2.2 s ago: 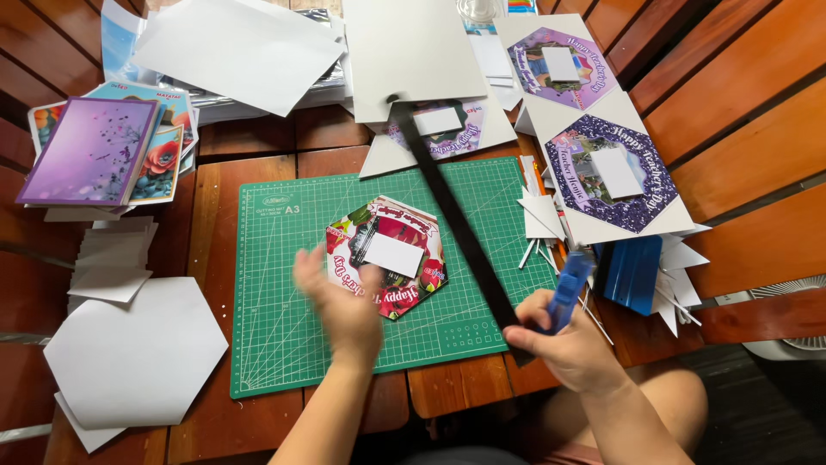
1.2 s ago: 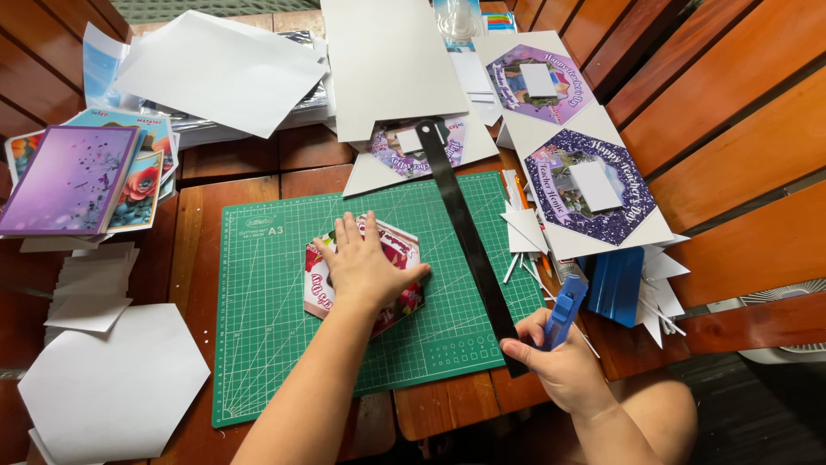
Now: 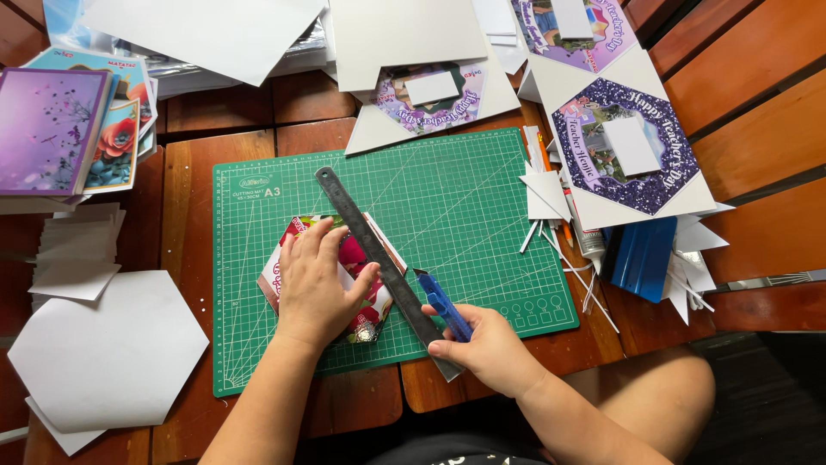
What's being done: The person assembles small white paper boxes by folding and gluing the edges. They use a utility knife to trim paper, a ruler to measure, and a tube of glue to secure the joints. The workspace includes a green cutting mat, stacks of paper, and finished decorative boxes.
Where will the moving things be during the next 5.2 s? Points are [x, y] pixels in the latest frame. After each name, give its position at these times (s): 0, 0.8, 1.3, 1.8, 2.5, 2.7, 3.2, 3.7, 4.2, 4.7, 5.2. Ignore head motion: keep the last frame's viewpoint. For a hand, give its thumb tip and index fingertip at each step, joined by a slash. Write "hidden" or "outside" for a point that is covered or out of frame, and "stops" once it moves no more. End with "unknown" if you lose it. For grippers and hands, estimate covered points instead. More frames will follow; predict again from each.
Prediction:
red floral hexagon card: [332, 278] [332, 276] [331, 277] [331, 278] [330, 274] [331, 275] [323, 282] [318, 291] stops
blue utility knife: [445, 309] [454, 320] [453, 323] [454, 323] [494, 269] [497, 269] [476, 275] stops
stack of printed cards with purple top: [62, 132] [62, 132] [62, 132] [62, 132] [62, 132] [62, 132] [62, 132] [94, 123] [83, 118] outside outside
left hand: [372, 264]/[345, 234] [390, 271]/[362, 222] [390, 271]/[365, 220] [390, 271]/[364, 221] [389, 271]/[364, 220] [391, 269]/[363, 218] [386, 270]/[352, 218] [19, 189]/[65, 190] [38, 152]/[45, 160] outside outside
right hand: [429, 347]/[421, 311] [448, 346]/[435, 327] [445, 350]/[434, 333] [448, 349]/[435, 331] [490, 285]/[501, 254] [490, 285]/[502, 253] [464, 288]/[460, 276] [448, 281]/[447, 270] [455, 295]/[451, 286] [418, 279]/[414, 270] [111, 218]/[65, 163]

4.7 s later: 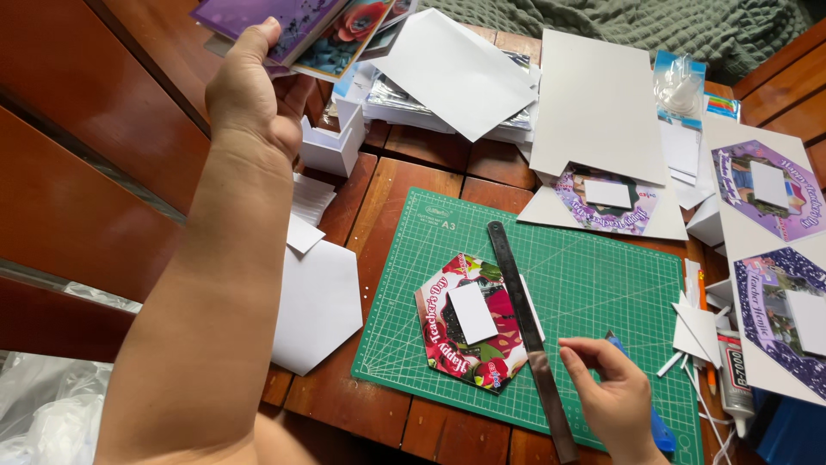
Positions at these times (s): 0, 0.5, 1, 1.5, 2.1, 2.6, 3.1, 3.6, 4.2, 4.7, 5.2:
stack of printed cards with purple top: [299, 23] [313, 10] [318, 30] [341, 80] [348, 123] [350, 119] [362, 115] [363, 123] stops
small white three-sided box: [329, 139] [329, 139] [336, 139] [460, 259] [570, 324] [585, 338] [582, 333] [595, 330] [610, 379] [611, 394] [622, 414]
left hand: [275, 24]/[275, 30] [266, 22]/[257, 49] [281, 45]/[270, 69] [321, 101]/[306, 116] [330, 138]/[321, 147] [336, 131]/[336, 139] [350, 128]/[347, 139] [338, 167]/[345, 189] [550, 400]/[564, 348] [547, 415]/[555, 337] [553, 435]/[558, 357]
right hand: [565, 352]/[561, 342] [347, 198]/[340, 149] [345, 169]/[343, 160] [491, 281]/[502, 284] [606, 357]/[607, 355] [622, 371]/[623, 372] [617, 362]/[615, 361] [619, 363]/[622, 359] [628, 396]/[642, 362] [622, 415]/[623, 350] [627, 442]/[635, 375]

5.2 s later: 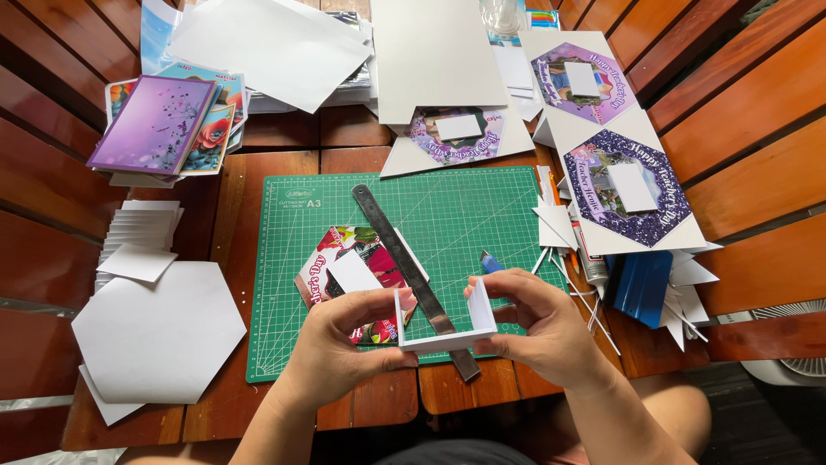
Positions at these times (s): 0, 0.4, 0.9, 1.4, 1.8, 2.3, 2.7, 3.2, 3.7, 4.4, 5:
small white three-sided box: [445, 324] [448, 343] [457, 370] [454, 374] [455, 370] [449, 369] [443, 346] [448, 344] [446, 347] [446, 344] [433, 347]
left hand: [415, 365]/[406, 293] [418, 391]/[414, 311] [421, 399]/[415, 335] [412, 395]/[407, 333] [414, 393]/[411, 333] [402, 384]/[406, 334] [411, 407]/[401, 287] [421, 393]/[400, 292] [420, 395]/[401, 300] [416, 408]/[387, 288] [396, 352]/[402, 321]
right hand: [475, 345]/[471, 285] [482, 360]/[474, 297] [488, 366]/[486, 315] [486, 370]/[485, 322] [481, 373]/[479, 315] [482, 381]/[484, 323] [478, 360]/[483, 313] [480, 359]/[491, 316] [478, 359]/[488, 312] [485, 397]/[483, 285] [464, 393]/[468, 299]

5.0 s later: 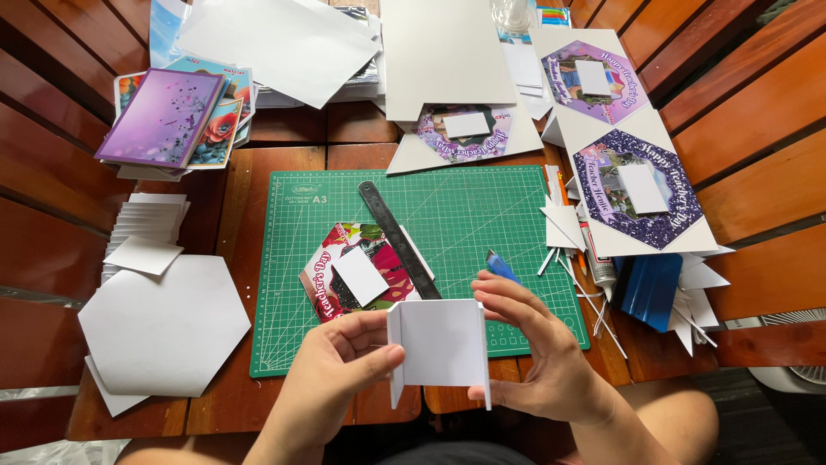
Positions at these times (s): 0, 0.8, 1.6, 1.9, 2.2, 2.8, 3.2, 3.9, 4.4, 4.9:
small white three-sided box: [440, 346] [458, 360] [463, 366] [471, 368] [477, 377] [484, 359] [466, 356] [478, 234] [463, 220] [464, 218]
left hand: [402, 350]/[409, 319] [422, 406]/[414, 376] [408, 406]/[417, 401] [411, 405]/[426, 410] [426, 419]/[441, 429] [414, 411]/[421, 323] [436, 429]/[410, 319] [448, 279]/[450, 206] [441, 257]/[436, 192] [456, 255]/[439, 191]
right hand: [470, 393]/[476, 298] [496, 408]/[511, 358] [509, 396]/[523, 372] [557, 423]/[534, 331] [551, 430]/[533, 352] [529, 421]/[539, 332] [515, 411]/[516, 329] [546, 290]/[559, 262] [591, 282]/[617, 277] [580, 275]/[609, 286]

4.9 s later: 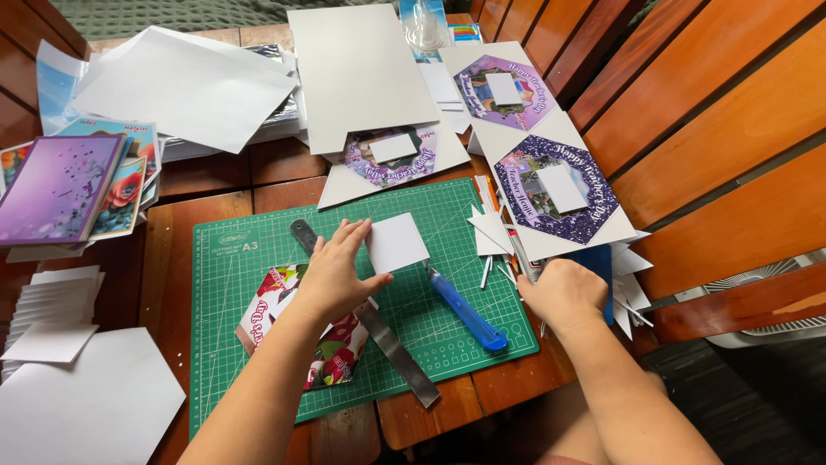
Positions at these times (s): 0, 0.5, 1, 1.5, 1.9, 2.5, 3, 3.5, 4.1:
glue tube: [525, 257] [552, 315] [515, 341] [482, 359] [481, 338] [472, 320] [461, 290] [470, 220] [449, 202]
left hand: [393, 282]/[369, 220] [405, 287]/[366, 213] [471, 371]/[457, 370] [426, 360]/[418, 392] [428, 354]/[423, 356] [430, 338]/[424, 334] [419, 308]/[420, 304] [389, 273]/[384, 293] [418, 280]/[405, 287]
right hand: [519, 280]/[549, 285] [573, 336]/[584, 357] [487, 359]/[482, 346] [470, 343]/[453, 347] [472, 323]/[458, 330] [469, 309]/[452, 314] [460, 289]/[452, 282] [462, 206]/[467, 212] [428, 193]/[438, 194]

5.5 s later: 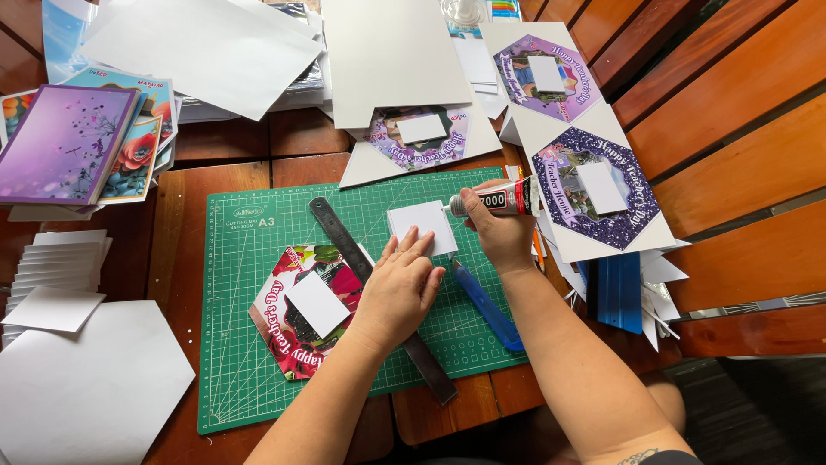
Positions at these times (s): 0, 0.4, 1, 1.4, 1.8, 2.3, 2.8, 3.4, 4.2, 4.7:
glue tube: [493, 200] [494, 206] [498, 212] [493, 210] [495, 217] [499, 232] [503, 245] [507, 248] [495, 217] [489, 205]
right hand: [463, 189]/[473, 192] [463, 196]/[473, 198] [467, 201]/[477, 202] [464, 200]/[474, 199] [464, 208]/[475, 207] [470, 218]/[481, 218] [476, 232]/[486, 231] [477, 234]/[487, 236] [465, 206]/[475, 207] [459, 193]/[469, 195]

